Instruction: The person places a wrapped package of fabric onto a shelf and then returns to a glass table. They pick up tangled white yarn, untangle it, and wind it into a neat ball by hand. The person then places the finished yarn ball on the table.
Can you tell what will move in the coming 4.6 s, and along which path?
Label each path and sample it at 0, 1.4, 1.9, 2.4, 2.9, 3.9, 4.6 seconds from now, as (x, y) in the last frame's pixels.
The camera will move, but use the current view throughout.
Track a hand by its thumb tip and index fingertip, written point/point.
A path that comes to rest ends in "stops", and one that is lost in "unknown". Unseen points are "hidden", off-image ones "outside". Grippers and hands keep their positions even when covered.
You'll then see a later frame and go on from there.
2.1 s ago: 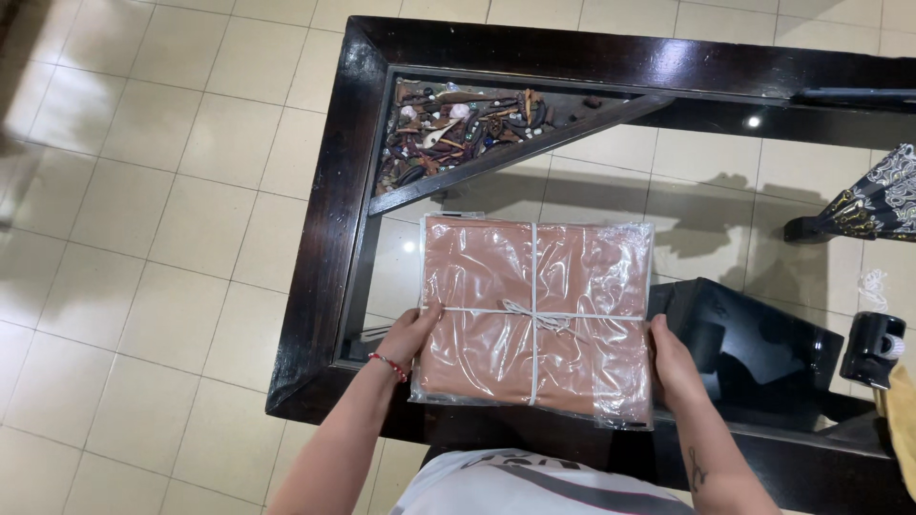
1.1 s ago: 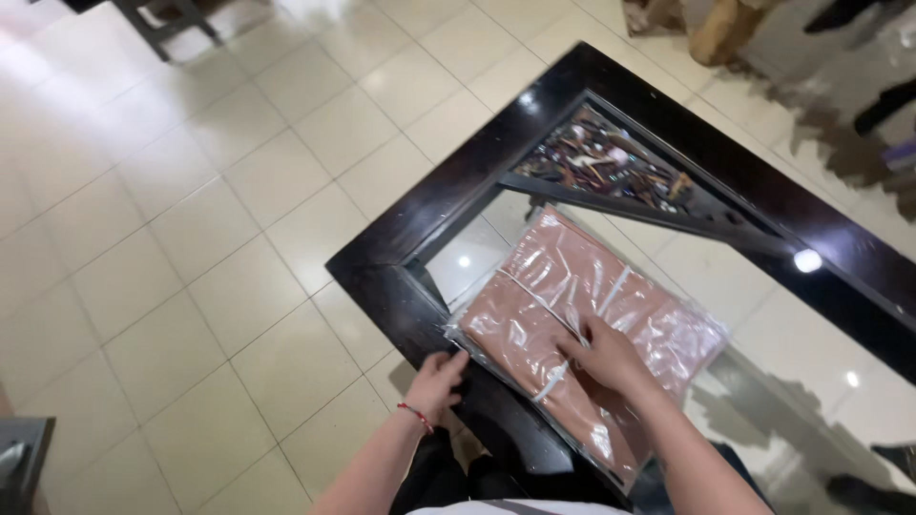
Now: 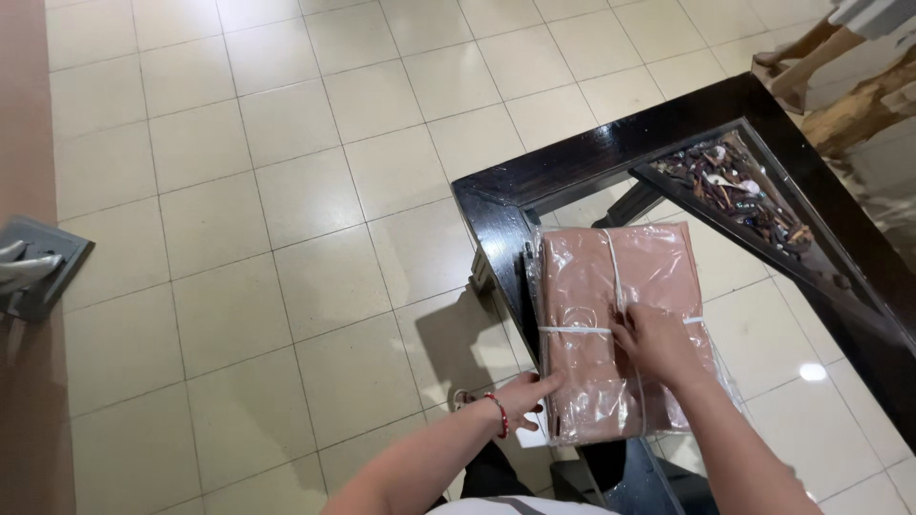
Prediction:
plastic-wrapped pink fabric package: (621, 329) (308, 393) outside outside outside outside outside
left hand: (564, 374)/(539, 379) (299, 512)/(332, 493) outside outside outside outside outside
right hand: (612, 325)/(633, 333) (374, 362)/(386, 367) outside outside outside outside outside

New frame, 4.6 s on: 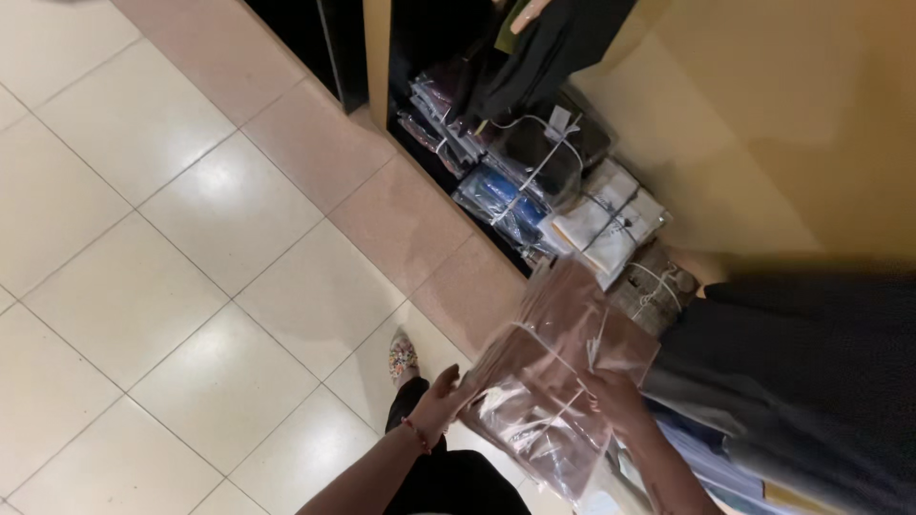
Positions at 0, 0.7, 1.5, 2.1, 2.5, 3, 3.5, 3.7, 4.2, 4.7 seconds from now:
plastic-wrapped pink fabric package: (558, 375) (611, 269) (624, 211) (636, 199) (610, 152) (570, 139) (558, 133) (547, 145) (547, 145) hidden
left hand: (475, 382)/(456, 367) (562, 290)/(531, 262) (545, 299)/(523, 297) (538, 301)/(524, 301) (536, 298)/(525, 301) (518, 310)/(511, 309) (513, 294)/(505, 296) (495, 295)/(473, 291) (319, 341)/(275, 343) outside
right hand: (581, 373)/(593, 395) (643, 269)/(644, 276) (643, 199)/(650, 211) (668, 181)/(683, 187) (645, 133)/(643, 130) (581, 122)/(587, 123) (568, 136)/(573, 130) (535, 213)/(534, 187) (417, 349)/(397, 315) (275, 484)/(227, 451)

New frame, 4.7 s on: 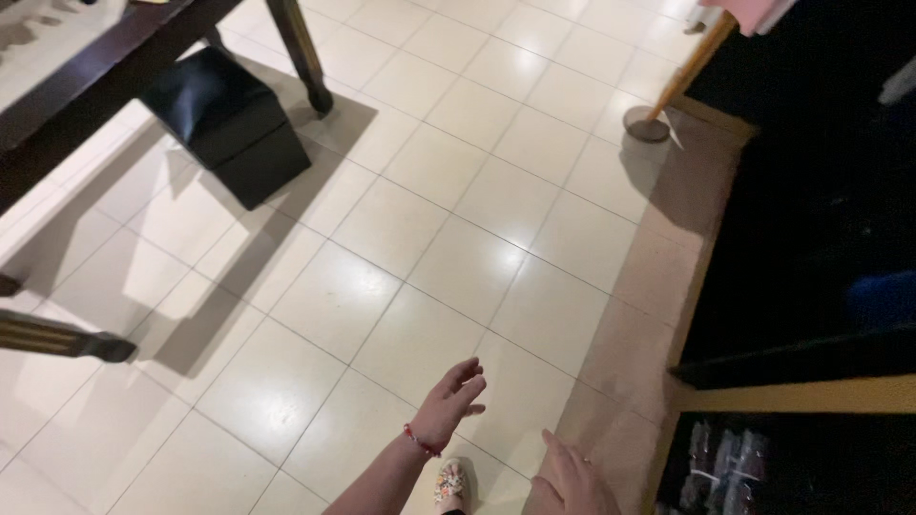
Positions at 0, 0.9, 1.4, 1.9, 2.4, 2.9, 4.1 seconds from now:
left hand: (483, 381)/(481, 365) (445, 192)/(390, 143) (296, 189)/(233, 181) (226, 120)/(185, 108) (200, 48)/(174, 50) (167, 12)/(141, 17) (53, 4)/outside
right hand: (540, 476)/(549, 431) (472, 190)/(470, 111) (411, 127)/(412, 64) (330, 128)/(328, 83) (305, 82)/(300, 61) (256, 16)/(251, 8) outside

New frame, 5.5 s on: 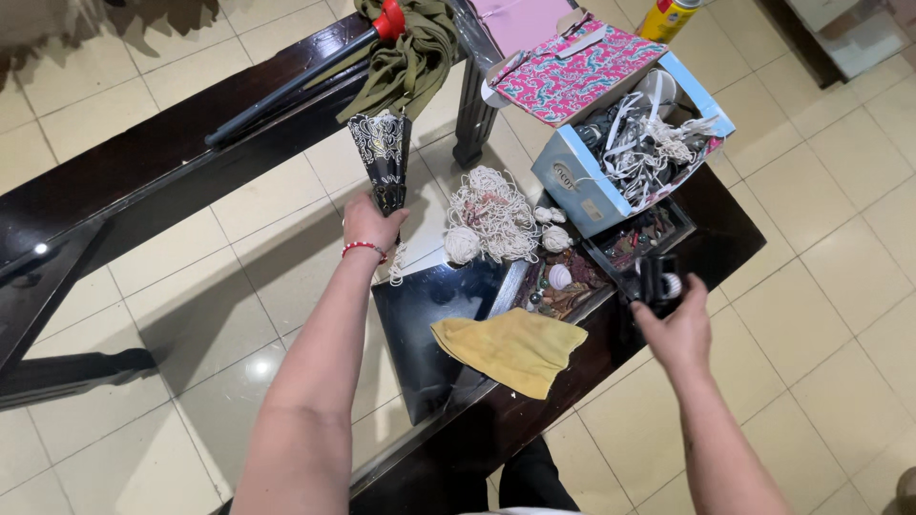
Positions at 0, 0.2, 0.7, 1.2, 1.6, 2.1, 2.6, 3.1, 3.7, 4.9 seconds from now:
black tape dispenser: (658, 282) (694, 249) (684, 243) stops
large tangle of white yarn: (492, 215) (492, 215) (492, 215) (498, 208) (498, 201) (570, 133) (489, 152) (498, 179) (472, 175) (460, 165)
white yarn ball: (461, 245) (461, 245) (461, 245) (461, 245) (461, 245) (461, 245) (461, 245) (456, 239) (365, 318) (329, 349)
small scrap of white yarn: (395, 266) (412, 271) (461, 284) (571, 258) stops
left hand: (411, 219)/(378, 206) (413, 242)/(375, 228) (459, 286)/(458, 286) (495, 226)/(486, 192) (486, 181)/(484, 171) (548, 117)/(548, 99) (464, 103)/(459, 94) (463, 256)/(448, 225) (381, 330)/(354, 304) (500, 369)/(490, 342)
right hand: (631, 309)/(687, 277) (670, 266)/(724, 247) (615, 280)/(633, 250) (576, 287)/(573, 269) (552, 271)/(552, 254) (526, 201)/(535, 200) (573, 214)/(561, 214) (602, 136)/(580, 130) (483, 230)/(474, 224) (509, 199)/(510, 203)

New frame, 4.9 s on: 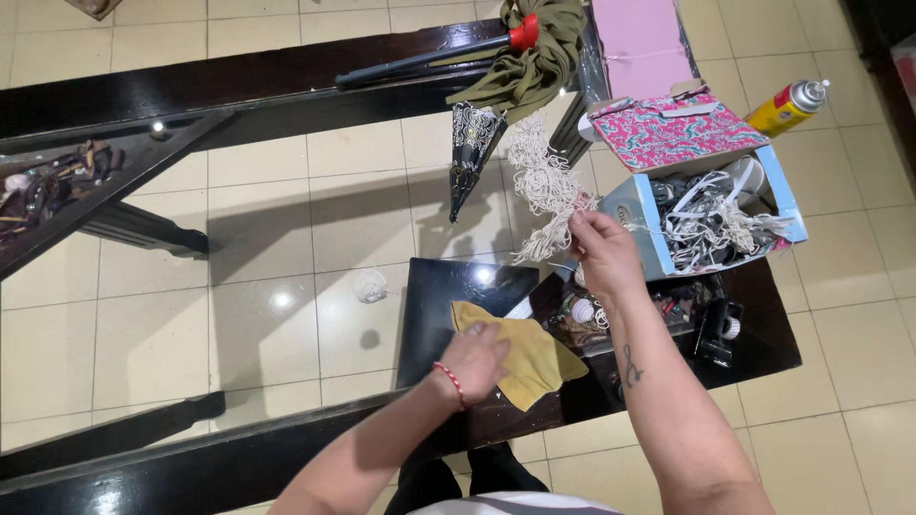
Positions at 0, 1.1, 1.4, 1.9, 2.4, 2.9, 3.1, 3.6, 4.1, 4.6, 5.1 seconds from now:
yellow cloth: (524, 356) (541, 364) (541, 364) (541, 364) (541, 364) (541, 364) (541, 364) (541, 364) (541, 364) (541, 364) (547, 348)
loose bunch of white yarn: (545, 240) (494, 203) (502, 227) (487, 229) (444, 216) (484, 246) (485, 249) (491, 249) (484, 251) (497, 263) (439, 300)
left hand: (504, 367)/(505, 340) (493, 208)/(491, 194) (488, 223)/(483, 216) (476, 223)/(473, 222) (442, 212)/(445, 220) (464, 235)/(470, 241) (476, 241)/(483, 247) (448, 231)/(462, 228) (455, 236)/(464, 237) (456, 242)/(461, 243) (442, 298)/(437, 279)
right hand: (575, 218)/(575, 222) (538, 278)/(534, 271) (525, 282)/(529, 263) (525, 269)/(526, 257) (609, 251)/(604, 247) (573, 246)/(579, 219) (505, 272)/(510, 250) (544, 259)/(542, 253) (493, 274)/(504, 250) (526, 258)/(517, 254) (503, 358)/(503, 344)

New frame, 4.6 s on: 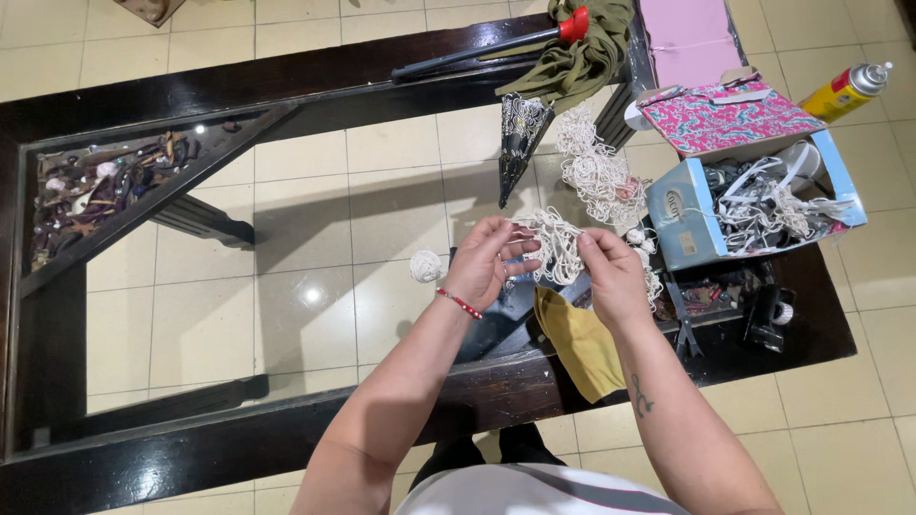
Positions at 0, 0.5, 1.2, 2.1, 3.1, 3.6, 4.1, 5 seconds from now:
yellow cloth: (580, 346) (593, 332) (621, 322) stops
loose bunch of white yarn: (552, 245) (489, 283) (537, 262) (588, 297) (590, 265) (591, 256) (556, 259) (486, 256)
left hand: (512, 225)/(516, 226) (493, 281)/(487, 263) (536, 267)/(540, 253) (561, 279)/(565, 262) (567, 256)/(570, 247) (580, 257)/(569, 237) (527, 243)/(530, 241) (463, 242)/(467, 244)
right hand: (582, 239)/(573, 235) (549, 342)/(549, 328) (593, 342)/(597, 318) (602, 303)/(604, 296) (627, 265)/(633, 238) (630, 249)/(626, 245) (662, 238)/(652, 239) (658, 254)/(654, 237)

